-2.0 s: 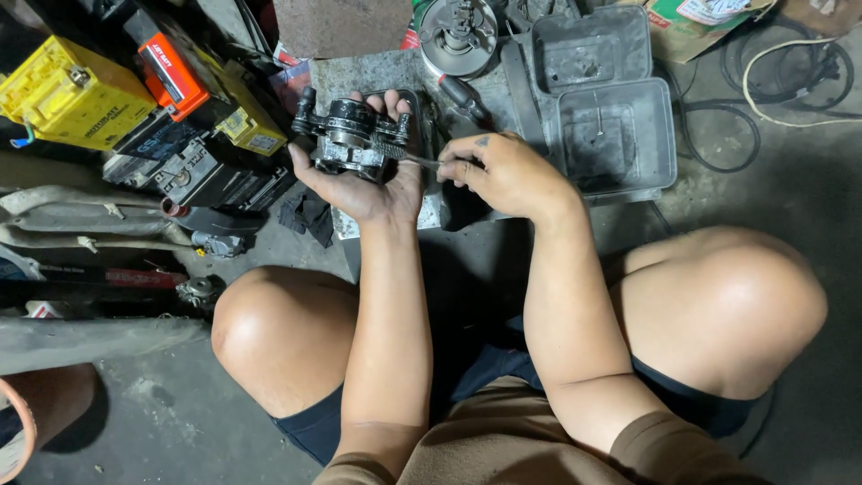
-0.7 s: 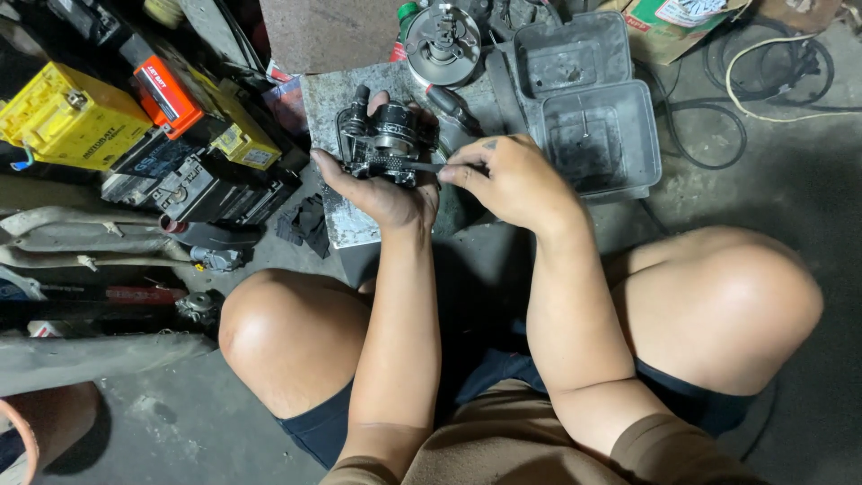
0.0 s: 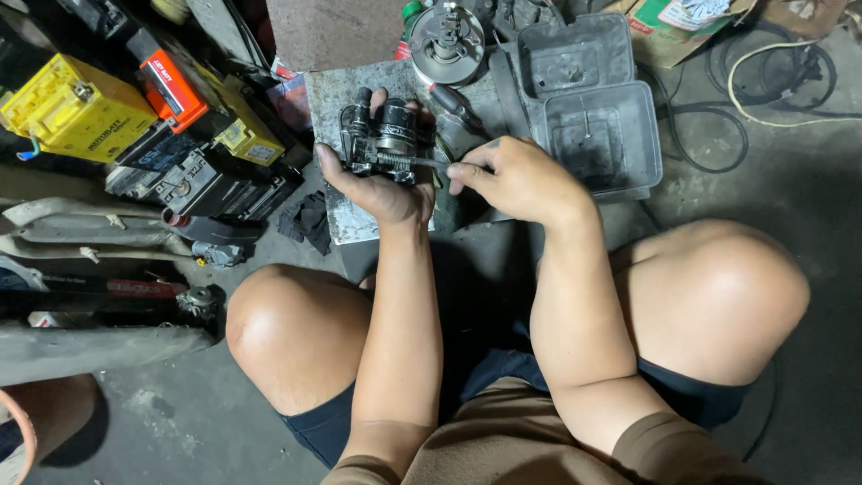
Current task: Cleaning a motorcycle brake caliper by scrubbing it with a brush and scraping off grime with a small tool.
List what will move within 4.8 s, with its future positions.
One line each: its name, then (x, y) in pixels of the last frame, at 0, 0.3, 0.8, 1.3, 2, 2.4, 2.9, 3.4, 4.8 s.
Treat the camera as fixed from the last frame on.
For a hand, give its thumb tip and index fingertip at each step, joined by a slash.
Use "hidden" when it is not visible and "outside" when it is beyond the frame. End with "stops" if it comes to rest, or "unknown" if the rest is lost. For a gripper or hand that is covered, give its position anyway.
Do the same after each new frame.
black motorcycle brake caliper: (387, 139) (379, 136) (384, 136) (377, 139) (356, 139) (369, 151) (354, 147) (340, 149) (341, 141)
small scrubbing brush: (427, 163) (420, 158) (427, 159) (419, 165) (446, 143) (445, 161) (431, 157) (398, 132) (408, 154)
left hand: (318, 151)/(368, 101) (314, 148)/(356, 97) (323, 148)/(362, 104) (310, 152)/(349, 107) (340, 148)/(329, 100) (404, 172)/(352, 117) (372, 159)/(338, 114) (263, 138)/(316, 116) (278, 146)/(326, 105)
right hand: (462, 167)/(457, 196) (454, 163)/(449, 174) (454, 160)/(453, 151) (437, 174)/(439, 166) (477, 156)/(477, 158) (463, 165)/(466, 157) (456, 184)/(455, 168) (416, 135)/(419, 138) (431, 160)/(438, 153)

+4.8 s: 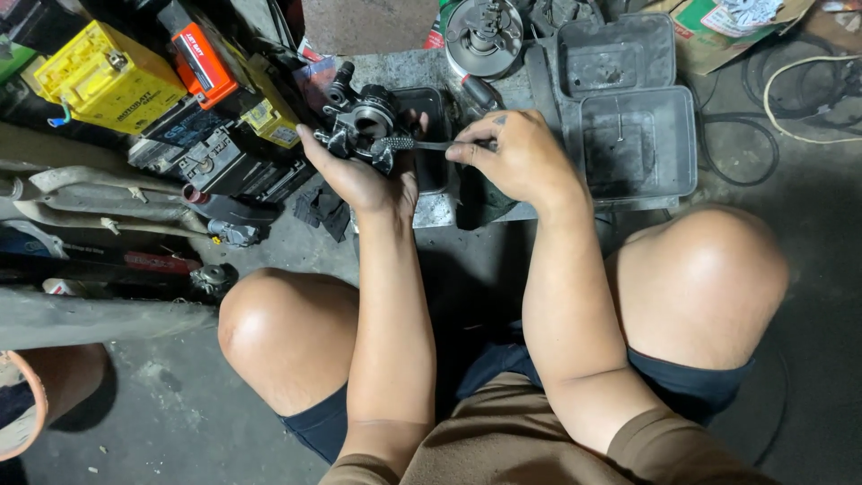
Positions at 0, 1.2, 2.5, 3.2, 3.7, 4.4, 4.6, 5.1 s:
black motorcycle brake caliper: (364, 127) (381, 124) (384, 129) (392, 128) (383, 130) (404, 133) (419, 137) (412, 133)
small scrubbing brush: (431, 144) (404, 145) (418, 121) (430, 119) (446, 115) (470, 117) (475, 124) (482, 119)
left hand: (301, 128)/(352, 88) (316, 123)/(357, 94) (336, 114)/(368, 105) (366, 117)/(370, 107) (328, 118)/(367, 103) (349, 118)/(397, 92) (384, 122)/(418, 92) (338, 107)/(399, 88)
right hand: (454, 151)/(461, 144) (423, 151)/(435, 154) (443, 131)/(447, 135) (457, 131)/(464, 131) (472, 126)/(464, 136) (497, 138)/(503, 137) (496, 141)/(505, 134) (510, 131)/(505, 135)

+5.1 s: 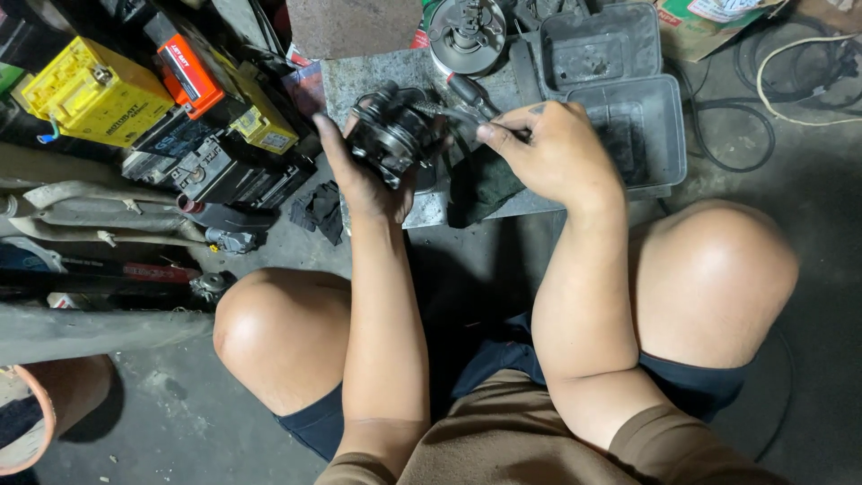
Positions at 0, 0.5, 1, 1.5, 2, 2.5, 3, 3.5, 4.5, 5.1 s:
black motorcycle brake caliper: (393, 135) (393, 133) (394, 135) (421, 133) (431, 150) (437, 160) (432, 160) (427, 159) (444, 97) (469, 75)
small scrubbing brush: (465, 117) (450, 119) (448, 123) (461, 118) (461, 123) (473, 121) (468, 139) (468, 128) (484, 62) (511, 29)
left hand: (317, 112)/(379, 90) (313, 98)/(354, 99) (365, 114)/(364, 104) (406, 117)/(396, 84) (401, 126)/(421, 93) (414, 131)/(439, 101) (419, 126)/(430, 99) (390, 133)/(429, 89) (388, 74)/(453, 10) (419, 41)/outside
right hand: (493, 129)/(489, 133) (476, 129)/(468, 136) (478, 140)/(471, 148) (483, 137)/(462, 119) (489, 133)/(476, 134) (490, 119)/(481, 125) (491, 141)/(480, 152) (486, 130)/(477, 144) (506, 81)/(499, 80) (526, 48)/(513, 55)

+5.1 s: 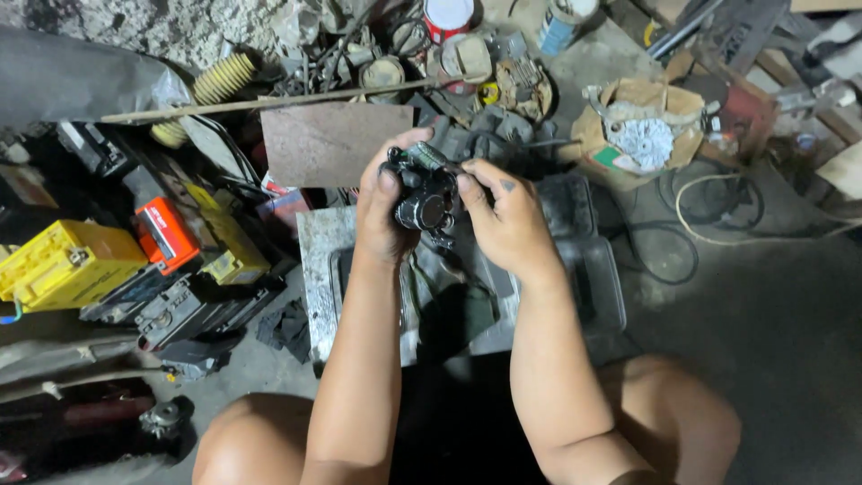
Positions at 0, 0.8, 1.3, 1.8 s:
black motorcycle brake caliper: (422, 195) (419, 192) (425, 204) (435, 217)
small scrubbing brush: (448, 166) (449, 164) (455, 174) (457, 185)
left hand: (384, 174)/(415, 136) (384, 168)/(420, 131) (389, 180)/(420, 147) (386, 178)/(433, 170)
right hand: (460, 177)/(452, 182) (460, 179)/(455, 174) (463, 192)/(463, 184) (472, 206)/(470, 199)

